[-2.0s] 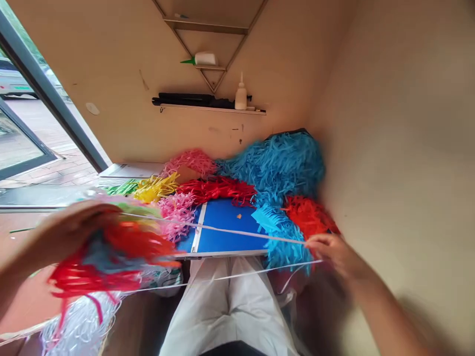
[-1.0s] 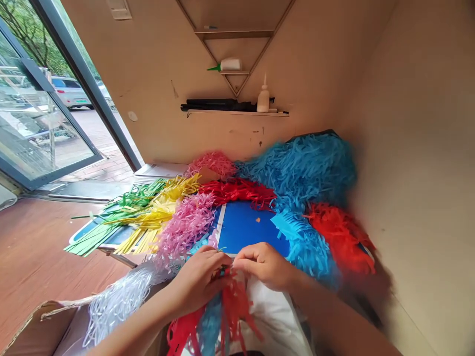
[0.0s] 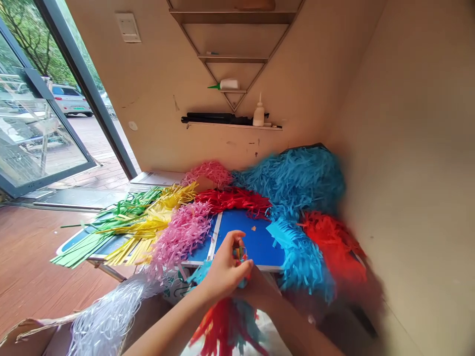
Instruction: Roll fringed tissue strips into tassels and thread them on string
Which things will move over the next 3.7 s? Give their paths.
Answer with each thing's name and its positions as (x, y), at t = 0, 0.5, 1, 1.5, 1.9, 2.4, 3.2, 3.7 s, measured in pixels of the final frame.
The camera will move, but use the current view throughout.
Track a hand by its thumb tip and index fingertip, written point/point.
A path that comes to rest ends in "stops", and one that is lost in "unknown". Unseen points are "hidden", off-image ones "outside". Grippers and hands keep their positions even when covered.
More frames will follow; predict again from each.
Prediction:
multicolored tissue tassel bundle: (229, 311) (242, 296) (237, 297) (231, 297) (190, 267) (224, 293) (212, 306) (218, 303)
white string: hidden hidden (248, 275) (193, 299) (178, 263) (212, 287) (233, 282) (220, 291)
left hand: (250, 259)/(245, 236) (254, 295)/(251, 260) unknown
right hand: (222, 293)/(222, 267) (229, 275)/(231, 264) (308, 293)/(313, 306) (174, 256)/(186, 262) (220, 291)/(225, 302) (220, 246)/(217, 259) (235, 268)/(231, 273) (250, 297)/(252, 305)

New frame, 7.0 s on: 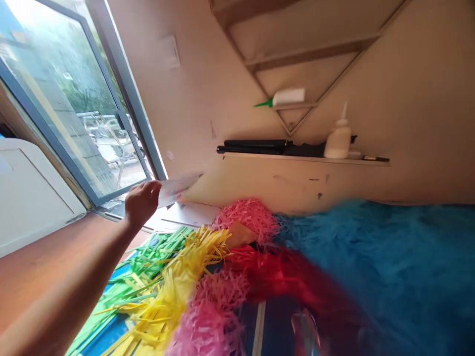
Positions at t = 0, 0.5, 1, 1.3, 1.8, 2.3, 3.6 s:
left hand: (157, 189)/(157, 189) outside unknown

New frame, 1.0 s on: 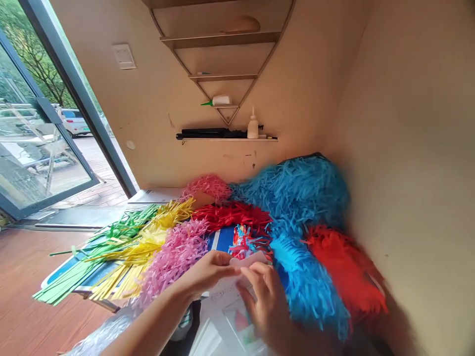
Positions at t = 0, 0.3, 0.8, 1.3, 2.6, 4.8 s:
white printed packaging sleeve: (230, 311) (228, 307) (236, 319) (233, 334) outside outside
left hand: (243, 271)/(231, 278) (233, 273)/(228, 281) (224, 288)/(223, 290) (226, 298)/(225, 303) outside outside/(227, 355)
right hand: (245, 284)/(243, 271) (243, 318)/(236, 316) (244, 289)/(249, 280) (247, 298)/(253, 277) outside outside/(229, 326)

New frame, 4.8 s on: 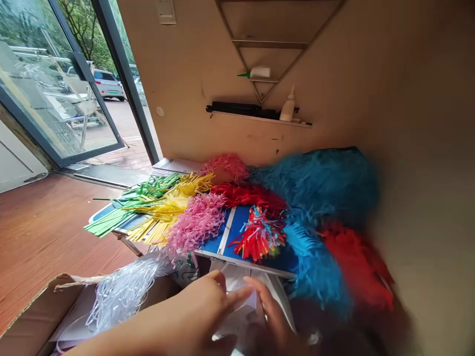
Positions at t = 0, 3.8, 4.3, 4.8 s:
white printed packaging sleeve: (245, 316) (260, 320) (243, 298) (230, 282)
right hand: (249, 324)/(248, 280) (313, 334)/(293, 327) unknown

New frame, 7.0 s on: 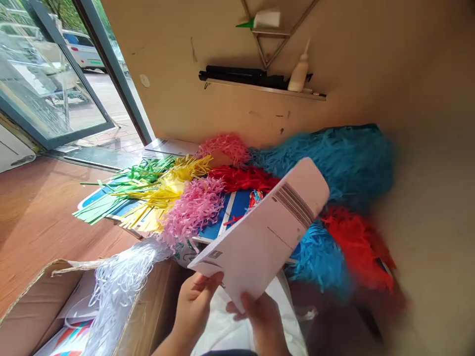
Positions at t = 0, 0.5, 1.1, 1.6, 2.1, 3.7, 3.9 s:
white printed packaging sleeve: (263, 232) (289, 288) (276, 261) (269, 248) (263, 239) (264, 234) (260, 232)
left hand: (223, 275)/(227, 271) (279, 246)/(277, 235) (267, 246)/(266, 239) (260, 237)/(260, 237) (254, 226)/(257, 228) (242, 206)/(244, 211) (250, 215)/(248, 225)
right hand: (246, 305)/(237, 307) (305, 228)/(297, 233) (289, 246)/(285, 248) (285, 237)/(282, 242) (277, 226)/(270, 235) (285, 211)/(282, 225) (275, 218)/(272, 227)

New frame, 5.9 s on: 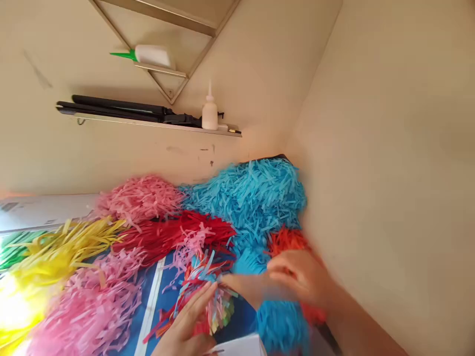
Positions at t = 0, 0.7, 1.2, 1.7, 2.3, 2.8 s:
white printed packaging sleeve: hidden hidden outside outside outside (252, 335)
brown cardboard sheet: (252, 289) (237, 296) (253, 316) (242, 330) (243, 326) (250, 285)
right hand: (268, 271)/(266, 270) (268, 278)/(270, 282) (273, 287)/(267, 280) (246, 303)/(241, 306) (249, 306)/(244, 313) (292, 299)/(293, 299)

